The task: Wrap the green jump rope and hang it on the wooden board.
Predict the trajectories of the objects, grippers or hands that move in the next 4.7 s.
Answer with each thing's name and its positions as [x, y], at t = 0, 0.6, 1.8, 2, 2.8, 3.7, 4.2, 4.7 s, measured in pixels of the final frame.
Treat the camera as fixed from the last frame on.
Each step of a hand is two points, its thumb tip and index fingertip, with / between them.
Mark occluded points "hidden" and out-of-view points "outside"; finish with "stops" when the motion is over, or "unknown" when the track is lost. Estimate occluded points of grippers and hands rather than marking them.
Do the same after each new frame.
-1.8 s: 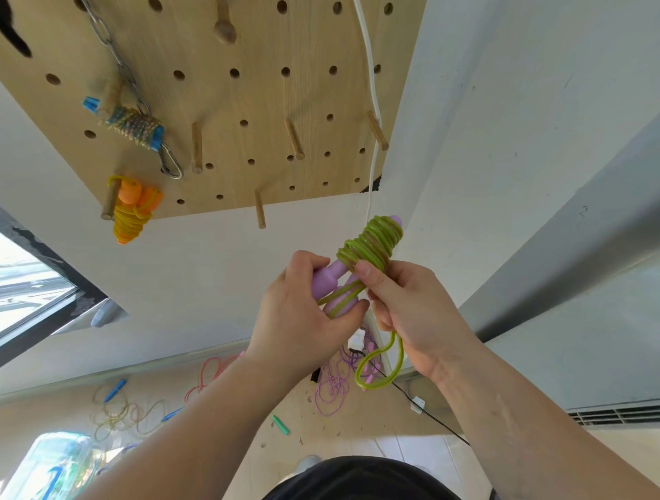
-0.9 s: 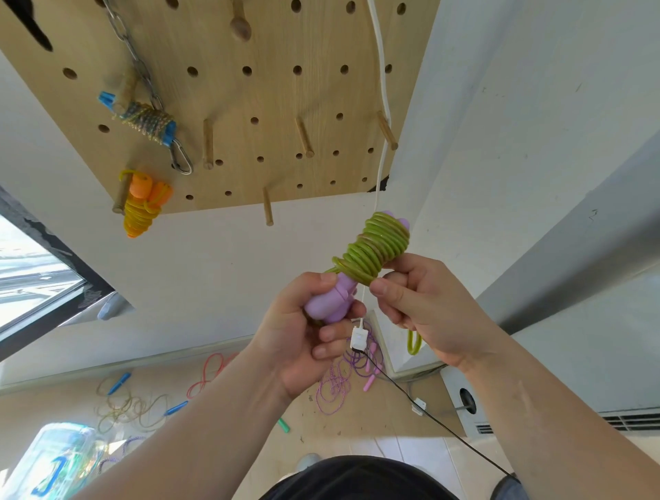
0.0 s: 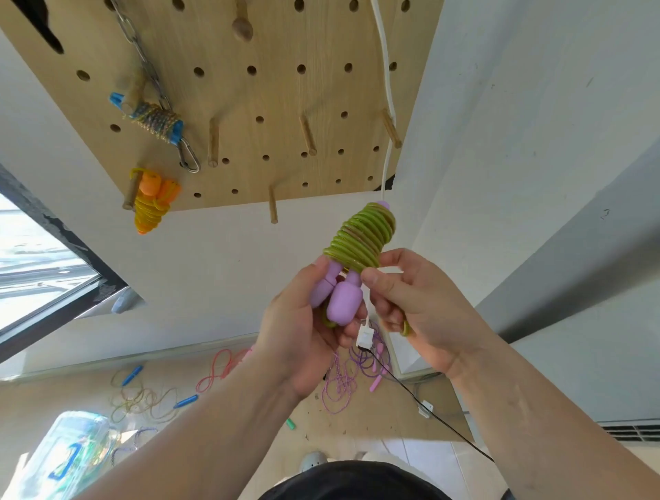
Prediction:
green jump rope with lilac handles: [354, 258] [416, 287] [420, 329] [431, 332] [451, 322] [462, 321] [436, 303] [437, 306]
left hand: [328, 259]/[354, 280] [415, 346]/[423, 247] [426, 278]/[427, 316] [448, 299]/[439, 322] [477, 303]/[461, 313] [471, 321]/[450, 314] [450, 299]/[435, 297] [443, 252]/[424, 281]
right hand: [364, 277]/[365, 265] [426, 269]/[441, 299] [447, 292]/[446, 302] [454, 285]/[448, 291] [486, 278]/[481, 277] [515, 279]/[500, 281] [460, 261]/[466, 266] [452, 260]/[462, 262]

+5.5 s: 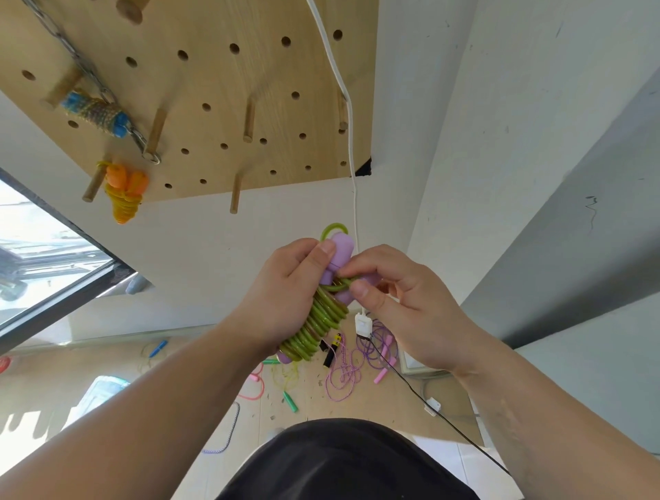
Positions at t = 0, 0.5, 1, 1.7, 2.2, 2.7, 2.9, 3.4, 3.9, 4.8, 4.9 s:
green jump rope with lilac handles: [324, 306] [330, 308] [325, 309] [325, 294] [321, 292] [282, 299] [261, 301] [200, 268] [126, 236] [172, 182] [174, 179]
left hand: [330, 239]/[326, 274] [335, 240]/[328, 274] [327, 249]/[319, 279] [326, 229]/[328, 253] [318, 237]/[339, 252] [275, 274]/[293, 256] [246, 282]/[261, 260] [184, 269]/[168, 226] [105, 216]/[92, 208] [146, 163]/[143, 161] [146, 159]/[143, 156]
right hand: [350, 282]/[332, 274] [357, 265]/[370, 256] [329, 286]/[354, 227] [358, 265]/[352, 240] [334, 279]/[333, 266] [309, 262]/[301, 269] [280, 263]/[271, 268] [180, 242]/[172, 247] [93, 205]/[80, 197] [158, 150]/[147, 143] [165, 147]/[151, 139]

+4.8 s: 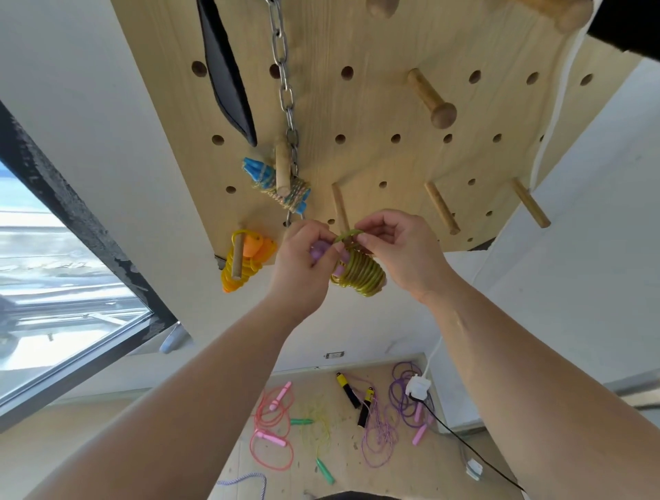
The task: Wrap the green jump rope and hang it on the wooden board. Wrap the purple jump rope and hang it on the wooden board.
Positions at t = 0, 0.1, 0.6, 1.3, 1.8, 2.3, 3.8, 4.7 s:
green jump rope with lilac handles: [351, 267] [349, 262] [346, 235] [339, 223] stops
purple jump rope with pink handles: [410, 402] [410, 402] [410, 402] [410, 402] [410, 402] [410, 402] [410, 402] [407, 427]
left hand: [334, 247]/[333, 246] [332, 242]/[331, 239] [327, 219]/[318, 211] [322, 250]/[311, 214] [412, 362]/[396, 348] [461, 449]/[449, 441] [399, 445]/[406, 430] [386, 447]/[383, 441]
right hand: [358, 237]/[356, 231] [360, 231]/[354, 225] [346, 199]/[346, 196] [357, 211]/[362, 225] [488, 358]/[490, 366] [504, 455]/[504, 458] [414, 438]/[417, 424] [406, 443]/[406, 453]

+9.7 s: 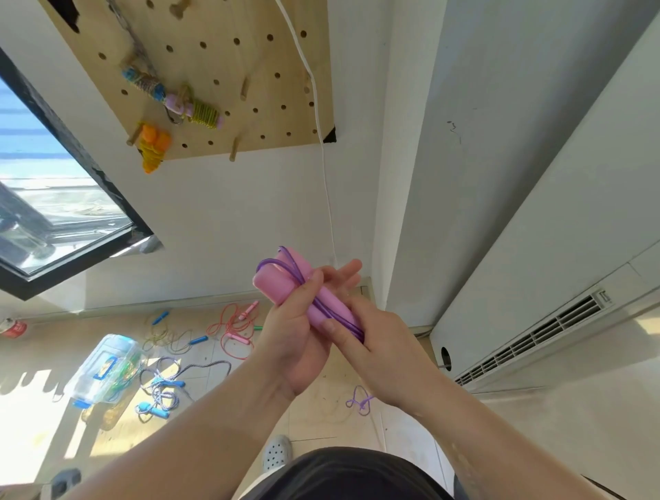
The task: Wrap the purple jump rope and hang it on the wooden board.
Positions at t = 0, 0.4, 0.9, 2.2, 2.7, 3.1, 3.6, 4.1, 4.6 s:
purple jump rope with pink handles: [307, 295] [320, 288] [346, 324] [375, 331] [377, 324] [383, 320] [362, 306] [385, 375] [372, 310]
left hand: [328, 274]/[337, 278] [327, 264]/[345, 265] [352, 359]/[348, 297] [346, 341]/[355, 336] [360, 329]/[362, 320] [364, 320]/[370, 314] [337, 312]/[338, 309] [347, 367]/[349, 369] [337, 313]/[343, 305]
right hand: [323, 320]/[329, 319] [352, 298]/[335, 293] [363, 323]/[352, 318] [381, 351]/[375, 294] [399, 306]/[384, 316] [401, 303]/[385, 290] [408, 326]/[415, 339] [404, 334]/[414, 341] [397, 295]/[409, 306]

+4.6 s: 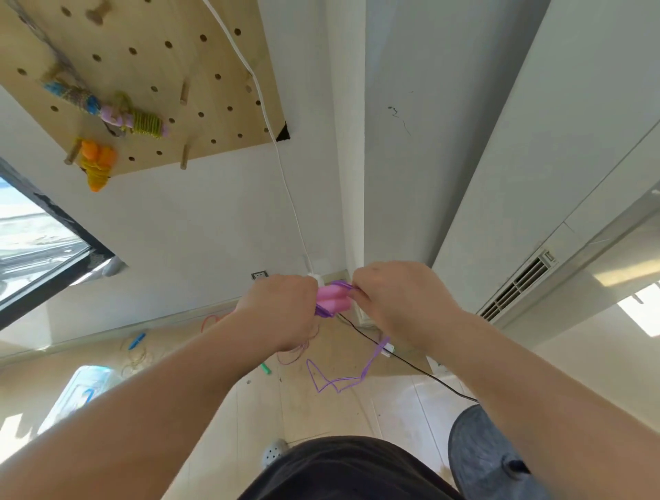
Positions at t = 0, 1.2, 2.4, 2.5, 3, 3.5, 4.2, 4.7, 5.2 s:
purple jump rope with pink handles: [330, 299] [325, 266] [336, 292] [341, 287] [341, 289] [339, 313] [362, 269] [354, 255] [359, 286]
left hand: [298, 307]/[303, 298] [309, 297]/[303, 289] [313, 304]/[316, 302] [321, 301]/[320, 299] [339, 330]/[335, 312] [357, 350]/[366, 334] [361, 295]/[350, 257] [362, 282]/[346, 257] [357, 298]/[367, 299]
right hand: [350, 280]/[362, 289] [371, 290]/[364, 300] [355, 293]/[346, 293] [363, 293]/[354, 287] [374, 286]/[384, 240] [362, 291]/[350, 271] [378, 252]/[375, 261] [383, 265]/[371, 235] [381, 271]/[365, 262]

